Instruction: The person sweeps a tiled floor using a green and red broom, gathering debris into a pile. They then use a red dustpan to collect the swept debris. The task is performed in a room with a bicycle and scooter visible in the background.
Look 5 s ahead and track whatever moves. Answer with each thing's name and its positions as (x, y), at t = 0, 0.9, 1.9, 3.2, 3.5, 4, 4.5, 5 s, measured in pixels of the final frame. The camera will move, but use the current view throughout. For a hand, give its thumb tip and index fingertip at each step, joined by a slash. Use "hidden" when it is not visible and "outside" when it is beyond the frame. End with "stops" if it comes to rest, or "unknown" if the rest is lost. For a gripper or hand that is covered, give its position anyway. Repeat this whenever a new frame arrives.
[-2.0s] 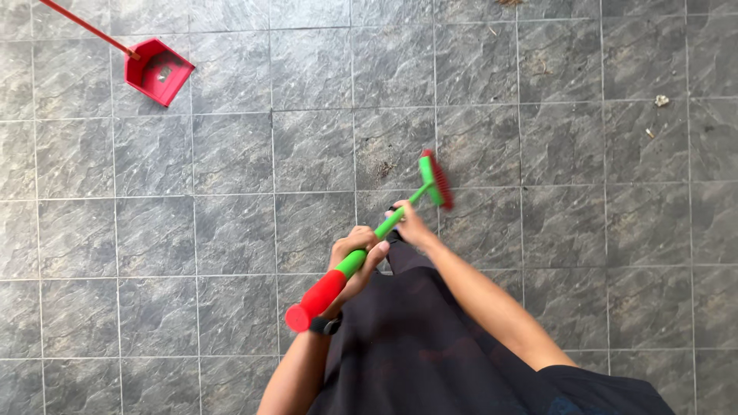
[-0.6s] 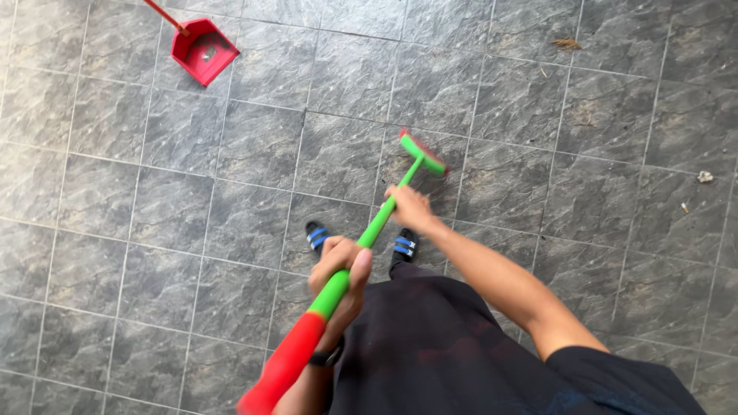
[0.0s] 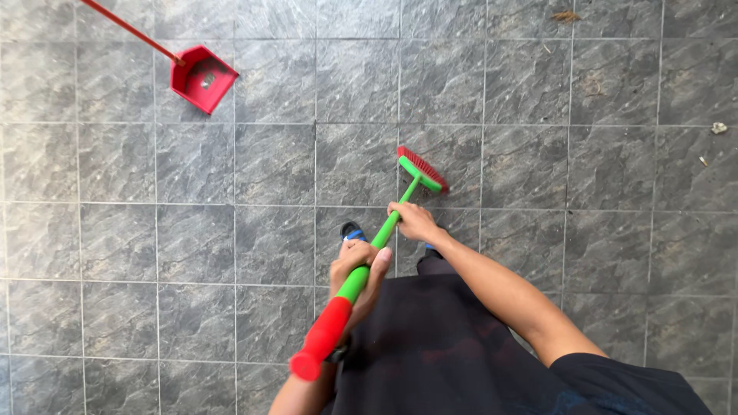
green and red broom: (392, 219) (368, 221) (331, 233) (344, 242) (355, 312) (323, 320) (299, 319) (277, 266)
small pile of debris: (417, 188) (417, 188) (417, 188) (378, 192) (399, 189) stops
left hand: (387, 250)/(377, 267) (364, 249)/(363, 267) (305, 275)/(311, 292) (295, 302)/(270, 300) (290, 352)/(272, 352) (272, 382)/(256, 379) (211, 364)/(201, 359) (208, 290)/(193, 283)
right hand: (395, 221)/(390, 214) (376, 226)/(370, 216) (344, 234)/(343, 226) (342, 233)/(350, 238) (357, 295)/(365, 299) (328, 291)/(333, 296) (311, 294)/(318, 300) (299, 254)/(304, 257)

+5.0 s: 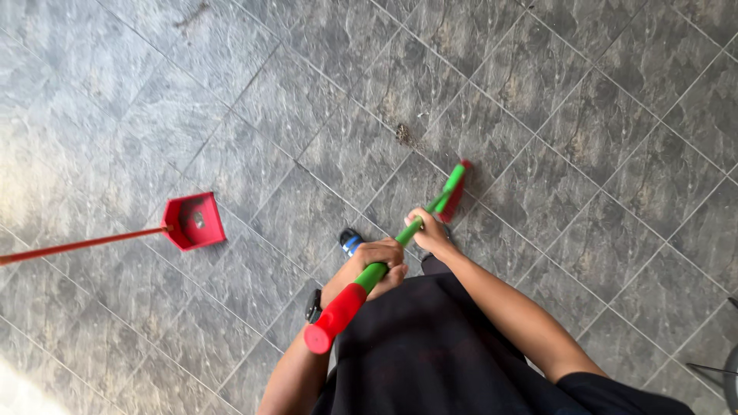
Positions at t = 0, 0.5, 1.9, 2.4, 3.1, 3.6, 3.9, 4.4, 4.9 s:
green and red broom: (412, 228) (388, 231) (389, 282) (328, 228) (344, 147) (383, 169) (406, 181) (497, 185) (585, 210)
red long-handled dustpan: (191, 221) (191, 221) (191, 221) (191, 221) (191, 221) (117, 223) (117, 220) (210, 183) (350, 148)
left hand: (403, 267)/(388, 273) (344, 295)/(322, 293) (376, 341)/(354, 338) (276, 268)/(279, 266) outside outside (33, 229)/(36, 238) (122, 182)/(133, 189) (217, 154)/(225, 160)
right hand: (407, 221)/(412, 220) (394, 224)/(400, 226) (378, 265)/(388, 267) (341, 213)/(351, 212) (320, 158)/(329, 159) (383, 157)/(388, 160) (409, 171)/(415, 171) (497, 177)/(499, 179) (578, 201)/(575, 204)

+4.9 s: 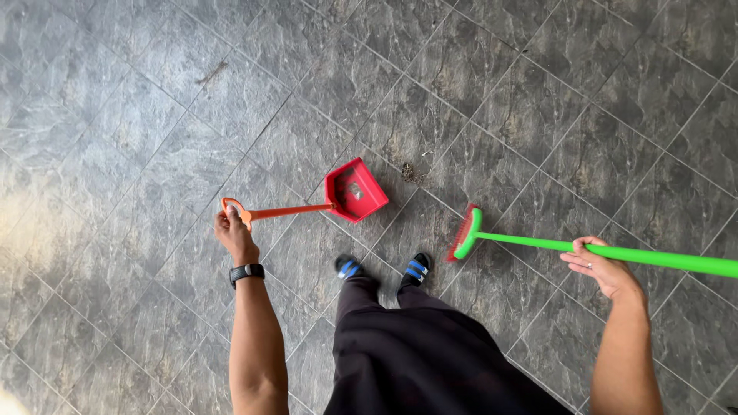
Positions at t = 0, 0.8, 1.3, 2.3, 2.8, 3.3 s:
green and red broom: (582, 248) (575, 213) (509, 149) (423, 184) (384, 209) (409, 202)
red long-handled dustpan: (353, 193) (341, 188) (336, 176) (358, 171) stops
left hand: (229, 205)/(236, 210) (270, 186)/(272, 191) (293, 174)/(292, 177) (437, 192)/(421, 208) (408, 221)/(393, 238) (416, 230)/(402, 244)
right hand: (574, 240)/(572, 243) (554, 208)/(555, 210) (484, 152)/(487, 152) (419, 184)/(423, 180) (373, 212)/(378, 209) (407, 208)/(414, 202)

